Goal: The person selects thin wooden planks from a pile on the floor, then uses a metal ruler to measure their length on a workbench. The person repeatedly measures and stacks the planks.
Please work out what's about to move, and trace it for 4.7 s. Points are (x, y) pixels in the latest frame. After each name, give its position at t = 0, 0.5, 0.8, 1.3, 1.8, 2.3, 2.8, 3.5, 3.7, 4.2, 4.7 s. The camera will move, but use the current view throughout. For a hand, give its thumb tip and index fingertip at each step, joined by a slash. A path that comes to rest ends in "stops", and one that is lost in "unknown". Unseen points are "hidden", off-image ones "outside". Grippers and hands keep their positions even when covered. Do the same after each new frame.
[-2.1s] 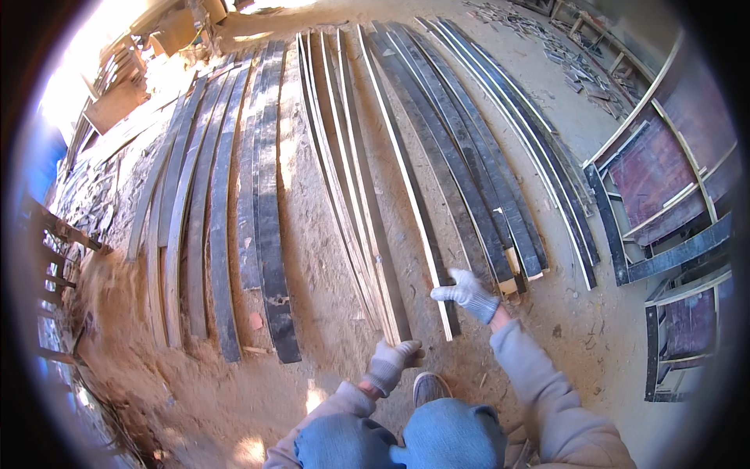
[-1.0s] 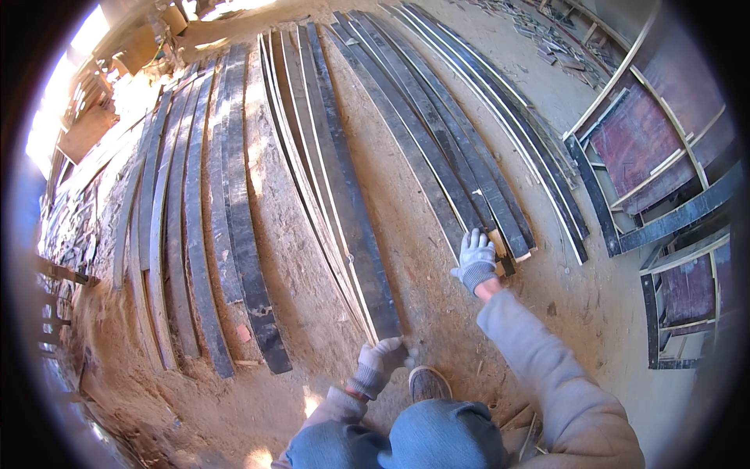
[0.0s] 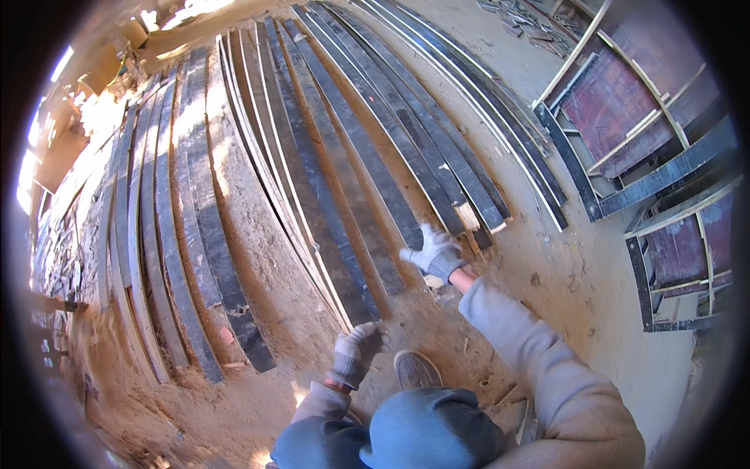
long dark plank: (436, 111) (436, 111) (436, 111) (436, 111) (434, 101) (431, 121) (448, 137) (415, 112) (416, 110) (412, 110) (415, 144)
left hand: (369, 325)/(378, 325) (367, 326)/(376, 327) (367, 327)/(374, 327) (367, 326)/(375, 327) (359, 329)/(367, 324) (358, 329)/(365, 321) (355, 329)/(364, 331) (371, 327)/(379, 326) (367, 325)/(375, 325) (365, 327)/(373, 327) (361, 329)/(372, 327)
right hand: (408, 252)/(429, 224) (423, 246)/(441, 219) (473, 202)/(505, 187) (449, 232)/(448, 224) (476, 209)/(502, 199) (467, 215)/(478, 216) (478, 216)/(483, 214) (453, 241)/(475, 220) (461, 235)/(480, 212) (450, 236)/(460, 228) (429, 240)/(450, 224)

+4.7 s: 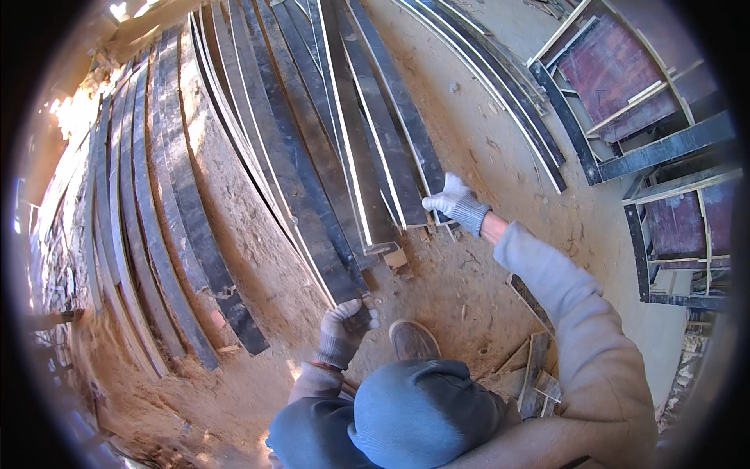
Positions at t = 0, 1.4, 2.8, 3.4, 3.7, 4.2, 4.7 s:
bundle of thin wooden planks: (265, 176) (260, 170) (281, 186) (281, 163) (274, 154) (264, 153) (280, 176)
long dark plank: (402, 100) (419, 80) stops
long dark plank: hidden (407, 136) (407, 136) (393, 110) (395, 81) (372, 87) (402, 83)
left hand: (354, 302)/(365, 299) (348, 302)/(358, 297) (332, 312)/(365, 294) (351, 312)/(372, 299) (339, 315)/(363, 300) (354, 309)/(370, 301) (351, 310)/(366, 299)
right hand: (421, 202)/(443, 185) (397, 231)/(414, 192) (483, 192)/(480, 168) (445, 207)/(443, 208) (459, 198)/(469, 181) (435, 196)/(432, 200) (458, 171)/(469, 157)

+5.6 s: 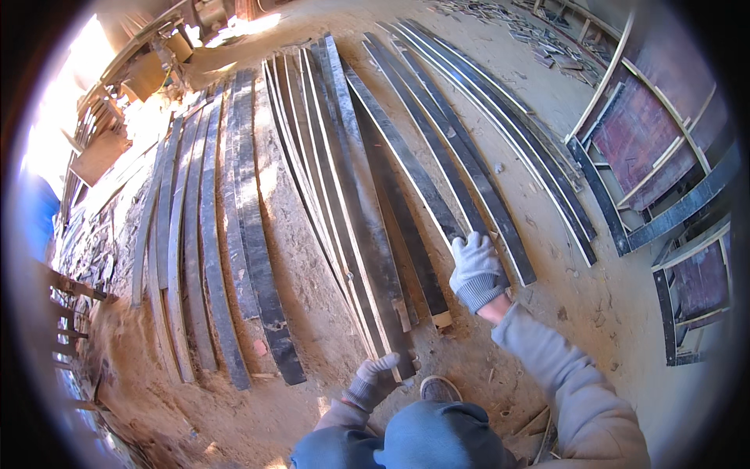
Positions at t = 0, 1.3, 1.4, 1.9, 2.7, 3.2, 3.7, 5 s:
bundle of thin wooden planks: (342, 217) (360, 241) (359, 246) (344, 232) (347, 235) (344, 202) (341, 200) (359, 196)
long dark plank: (408, 158) (385, 219) (384, 224) (417, 190) (411, 177) stops
left hand: (394, 356)/(407, 349) (402, 353)/(414, 346) (404, 354)/(415, 345) (421, 350)/(417, 349) (428, 348)/(404, 341) (421, 354)/(419, 343) (416, 348)/(412, 344) (364, 317)/(348, 320)
right hand: (461, 263)/(460, 247) (410, 338)/(423, 319) (407, 345)/(421, 323) (472, 297)/(468, 293) (362, 268)/(368, 286) (367, 282)/(376, 286) (363, 287)/(368, 291) (390, 313)/(411, 284)

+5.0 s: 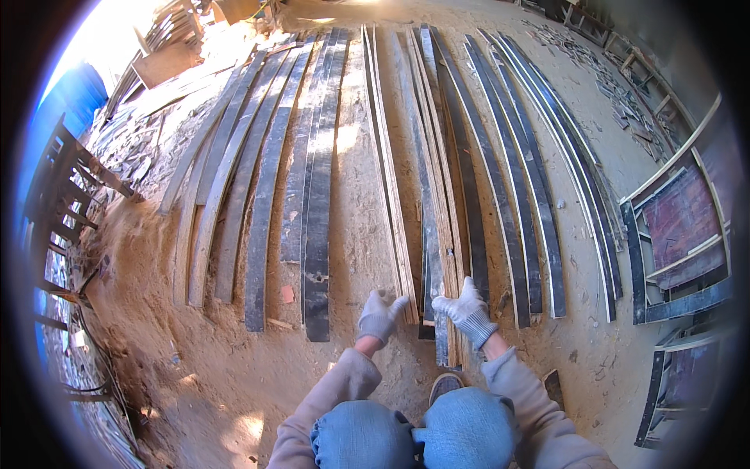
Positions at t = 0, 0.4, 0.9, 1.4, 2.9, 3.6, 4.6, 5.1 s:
bundle of thin wooden planks: (441, 182) (442, 184) (439, 214) (428, 240) (725, 226) hidden hidden hidden
left hand: (405, 297)/(385, 296) (373, 302)/(380, 299) (379, 309)/(409, 317) (390, 315)/(409, 317) (556, 222)/(647, 301) unknown
right hand: (434, 300)/(459, 281) (432, 300)/(457, 283) (420, 300)/(456, 271) (406, 297)/(434, 277) unknown

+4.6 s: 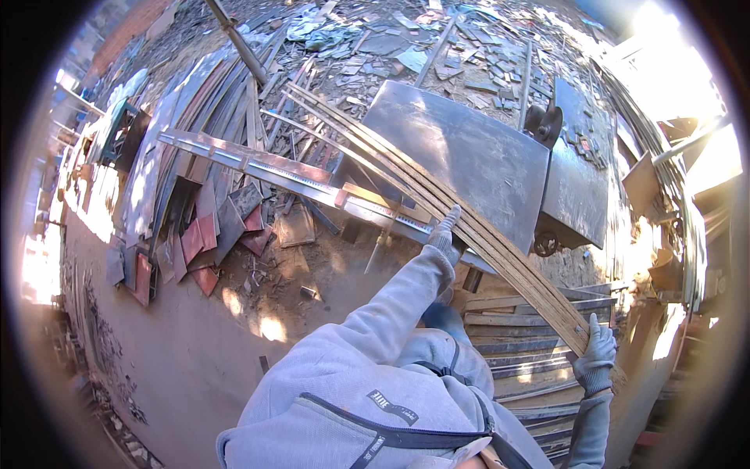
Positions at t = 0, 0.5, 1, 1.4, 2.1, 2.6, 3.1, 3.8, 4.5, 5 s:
bundle of thin wooden planks: (451, 213) (452, 189) (426, 168) (455, 177) (460, 195) (467, 190) (474, 190) (476, 189) (458, 190) (464, 183)
left hand: (455, 207)/(459, 208) (472, 199)/(475, 200) (345, 160)/(352, 154) (346, 154)/(343, 124) (449, 206)/(469, 183) (449, 205)/(474, 175) (455, 195)/(475, 174) (454, 201)/(476, 174) stops
right hand: (573, 353)/(599, 313) (594, 279)/(601, 249) (605, 260)/(606, 236) (595, 254)/(595, 232) (535, 217)/(547, 211) (547, 225)/(536, 220) (533, 230)/(535, 225) (544, 231)/(539, 227) (523, 216)/(540, 207) (502, 209)/(506, 198)

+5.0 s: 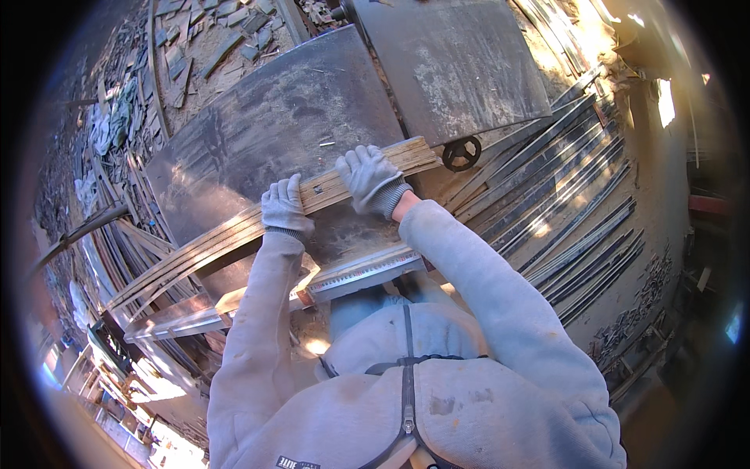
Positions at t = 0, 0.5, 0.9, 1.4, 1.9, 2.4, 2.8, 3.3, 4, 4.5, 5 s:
bundle of thin wooden planks: (287, 202) (287, 199) (285, 198) (285, 197) (283, 197) (280, 192) (279, 191) (276, 196) (264, 218) (210, 236) (198, 261)
left hand: (304, 212)/(297, 173) (309, 205)/(291, 164) (304, 202)/(290, 164) (309, 198)/(288, 161) (311, 197)/(287, 162) (312, 195)/(286, 160) (314, 189)/(287, 158) (310, 194)/(291, 166) (267, 247)/(297, 216) (272, 247)/(281, 207) (162, 273)/(207, 218)
right hand: (353, 184)/(347, 163) (354, 183)/(346, 157) (351, 179)/(345, 159) (347, 184)/(332, 143) (349, 181)/(342, 156) (351, 180)/(342, 154) (354, 179)/(342, 152) (349, 182)/(339, 154) (454, 155)/(442, 113) (465, 205)/(455, 156) (283, 354)/(269, 314)

